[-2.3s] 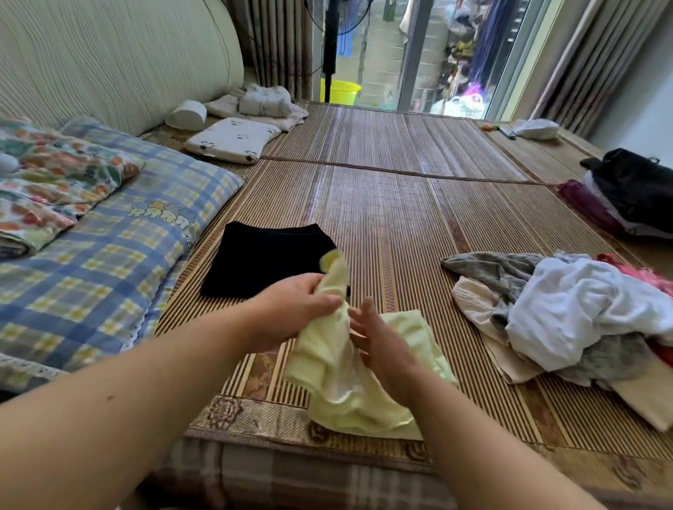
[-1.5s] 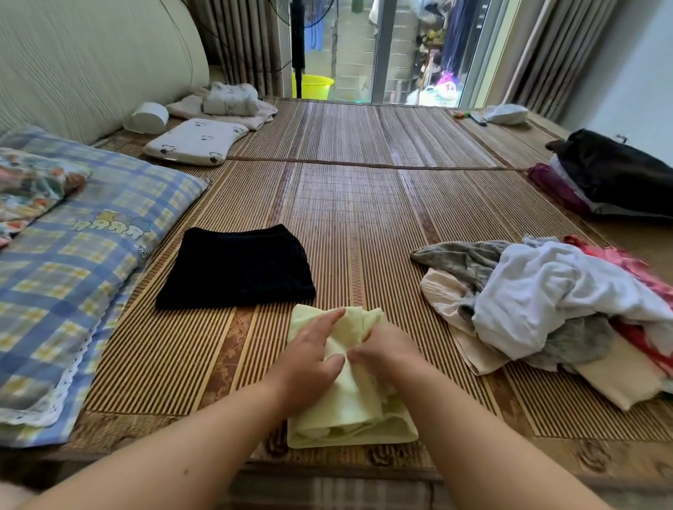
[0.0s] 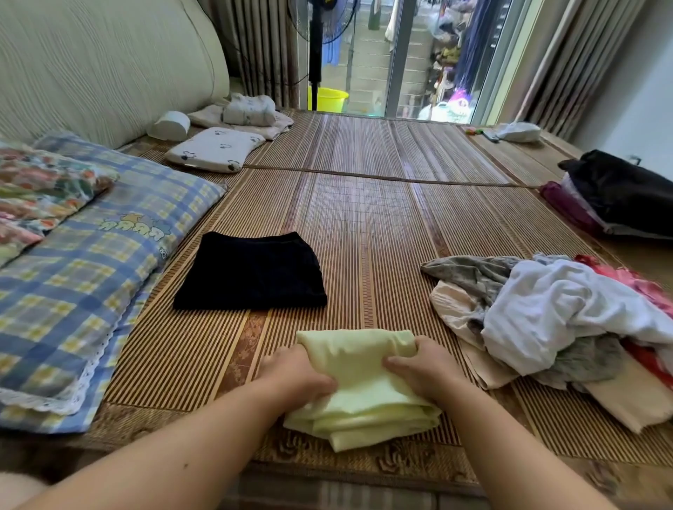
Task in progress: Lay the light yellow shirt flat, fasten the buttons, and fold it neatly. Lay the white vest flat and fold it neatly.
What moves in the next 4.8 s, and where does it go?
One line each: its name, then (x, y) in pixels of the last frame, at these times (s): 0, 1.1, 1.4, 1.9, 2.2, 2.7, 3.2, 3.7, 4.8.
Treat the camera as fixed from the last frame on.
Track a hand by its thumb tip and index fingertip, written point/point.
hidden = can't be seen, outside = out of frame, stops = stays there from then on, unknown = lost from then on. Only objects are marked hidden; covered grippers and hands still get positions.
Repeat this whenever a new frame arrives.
light yellow shirt: (361, 385) (256, 263) (264, 262) (245, 260) stops
white vest: (563, 308) (563, 308) (563, 308) (563, 308) (541, 315) (524, 248) (510, 220) (398, 214) (491, 225)
left hand: (336, 378)/(311, 365) (256, 273)/(241, 230) (273, 283)/(246, 235) (460, 351)/(473, 296) (519, 351)/(531, 310) (574, 206)/(582, 215) outside outside (491, 261)/(475, 209)
right hand: (382, 357)/(399, 352) (261, 275)/(278, 232) (266, 283)/(288, 232) (478, 321)/(492, 270) (561, 354)/(573, 304) (638, 225)/(621, 235) outside outside/(527, 34) outside

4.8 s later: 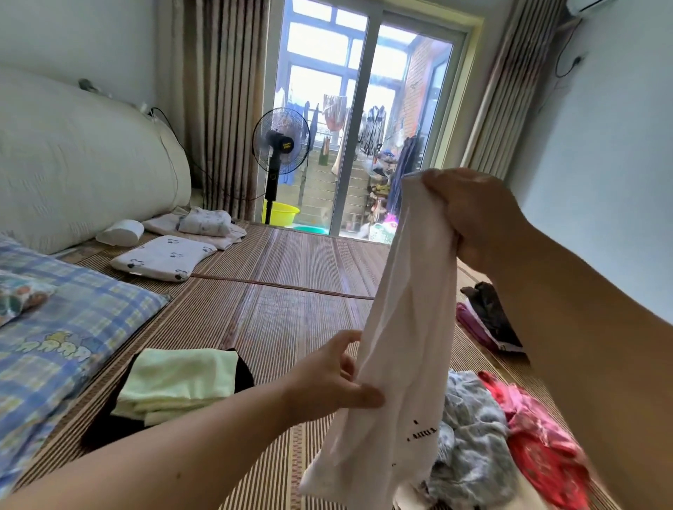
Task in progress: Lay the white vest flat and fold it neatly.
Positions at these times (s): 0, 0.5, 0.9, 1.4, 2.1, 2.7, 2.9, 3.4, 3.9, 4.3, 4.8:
white vest: (400, 352) (409, 382) (323, 389) (307, 393) (331, 389) (366, 240) (367, 286) outside (339, 502) (331, 430) (333, 439)
left hand: (379, 402)/(374, 352) (283, 390)/(289, 388) (220, 293)/(240, 279) (157, 292)/(150, 296) (193, 280)/(203, 296) (261, 145)/(265, 151) (240, 224)/(254, 234) outside (187, 419)/(182, 432) (237, 343)/(232, 349) outside/(239, 479)
right hand: (420, 171)/(417, 179) (543, 215)/(540, 202) (496, 324)/(469, 318) (467, 310)/(455, 313) (486, 305)/(477, 314) (511, 210)/(499, 209) (514, 270)/(499, 268) outside (503, 455)/(493, 471) (431, 357)/(432, 365) (421, 494)/(429, 480)

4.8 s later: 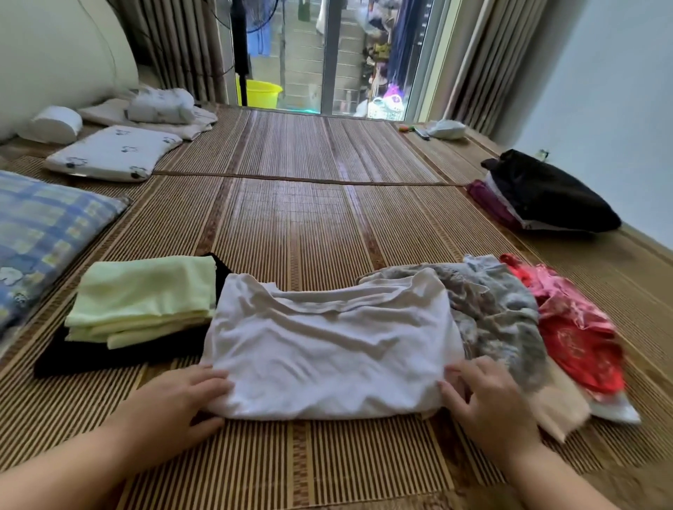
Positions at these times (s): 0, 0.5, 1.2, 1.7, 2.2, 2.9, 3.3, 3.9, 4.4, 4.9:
white vest: (334, 350) (334, 338) (333, 331) (328, 282) (321, 326) (326, 359) (343, 316) (302, 282) (290, 379) (295, 430)
left hand: (219, 435)/(232, 393) (209, 380)/(207, 386) (184, 365)/(193, 356) (36, 133)/(61, 132) (312, 247)/(310, 268) (311, 216)/(348, 262) (267, 354)/(274, 317) (177, 205)/(172, 221) (198, 262)/(200, 279) (214, 453)/(195, 453)
right hand: (439, 392)/(449, 377) (471, 367)/(463, 375) (469, 370)/(460, 354) (552, 154)/(543, 154) (364, 243)/(351, 269) (291, 295)/(291, 271) (369, 211)/(342, 194) (408, 227)/(382, 217) (366, 307)/(344, 282) (283, 382)/(305, 352)

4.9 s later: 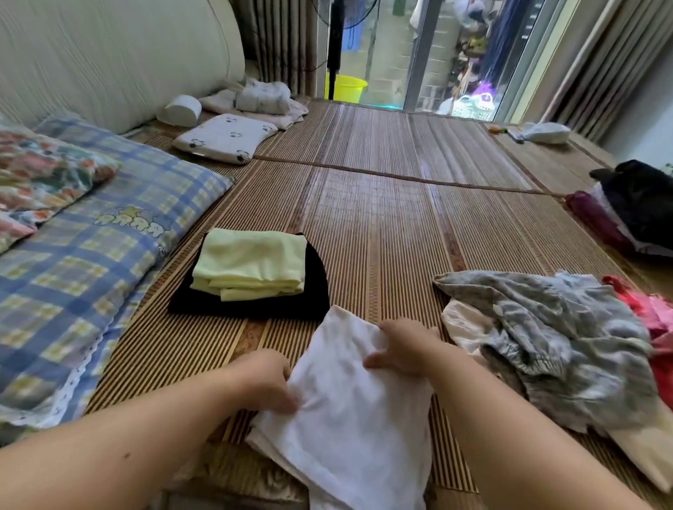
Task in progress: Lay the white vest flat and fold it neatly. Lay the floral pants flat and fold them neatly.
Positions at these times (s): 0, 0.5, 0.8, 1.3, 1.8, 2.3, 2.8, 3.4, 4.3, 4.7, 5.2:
white vest: (352, 410) (365, 383) (366, 379) (374, 380) (304, 245) (264, 282) (245, 262) stops
gray floral pants: (557, 342) (557, 342) (557, 342) (557, 342) (557, 342) (557, 342) (557, 342) (602, 319) outside outside (569, 289)
left hand: (299, 405)/(282, 402) (310, 357)/(287, 361) (303, 383)/(299, 381) (309, 393)/(323, 335) (216, 231)/(244, 195) (212, 279)/(216, 244) (307, 297)/(311, 254) (525, 397)/(526, 336) (650, 367)/(646, 327) outside (407, 103)/(396, 106)
right hand: (360, 359)/(380, 337) (419, 398)/(426, 343) (417, 403)/(420, 356) (434, 400)/(421, 360) (361, 229)/(362, 183) (311, 262)/(310, 251) (311, 289)/(335, 250) (525, 398)/(542, 360) outside outside (571, 193)/(580, 216)

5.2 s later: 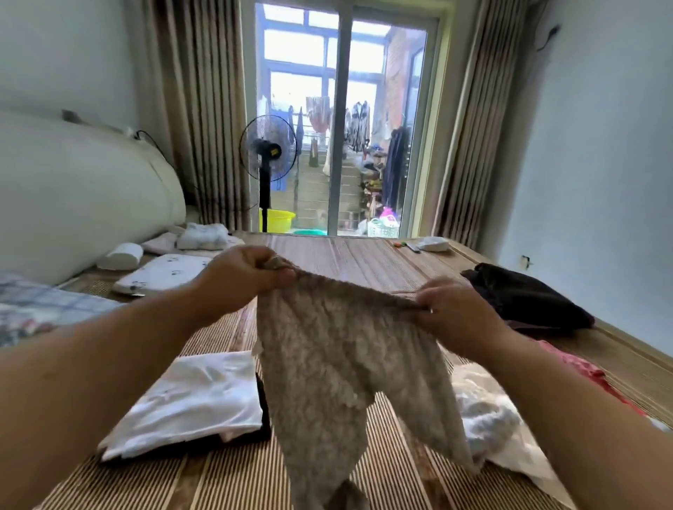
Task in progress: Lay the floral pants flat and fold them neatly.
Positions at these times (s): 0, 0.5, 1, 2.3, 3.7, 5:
gray floral pants: (347, 368) (307, 283) (315, 312) (384, 340) (356, 344) (351, 354)
left hand: (296, 275)/(289, 278) (271, 119)/(264, 132) (267, 190)/(257, 186) (319, 331)/(333, 363) (274, 314)/(284, 298) (286, 336)/(280, 330)
right hand: (396, 310)/(408, 322) (394, 145)/(395, 139) (377, 195)/(381, 194) (382, 183)/(368, 161) (437, 201)/(425, 186) (433, 219)/(422, 203)

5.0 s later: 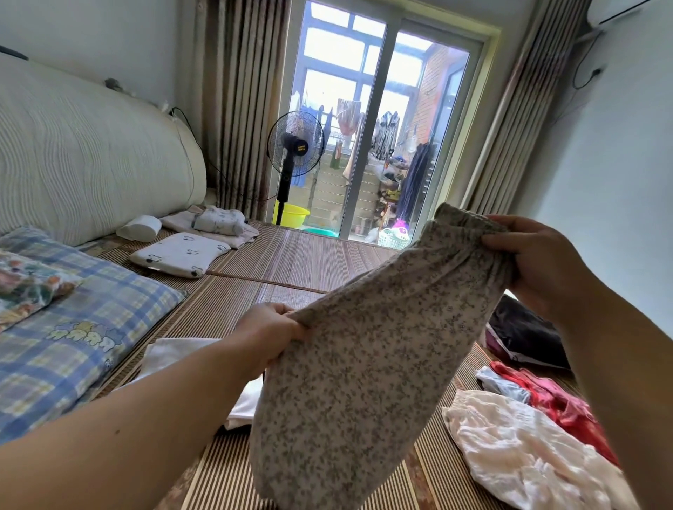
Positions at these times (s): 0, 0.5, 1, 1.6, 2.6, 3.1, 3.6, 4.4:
gray floral pants: (368, 363) (379, 347) (353, 415) (346, 447) (361, 466) (357, 457) (355, 457) (362, 452)
left hand: (312, 335)/(305, 328) (320, 358)/(334, 347) (328, 417)/(325, 384) (339, 490)/(346, 462) (324, 502)/outside (328, 458)/(320, 432) outside/(333, 460) (334, 407)/(304, 387)
right hand: (478, 243)/(471, 226) (486, 208)/(481, 195) (372, 356)/(379, 348) (350, 450)/(351, 426) outside (390, 484)/(395, 465) outside/(387, 473) (390, 417)/(425, 412)

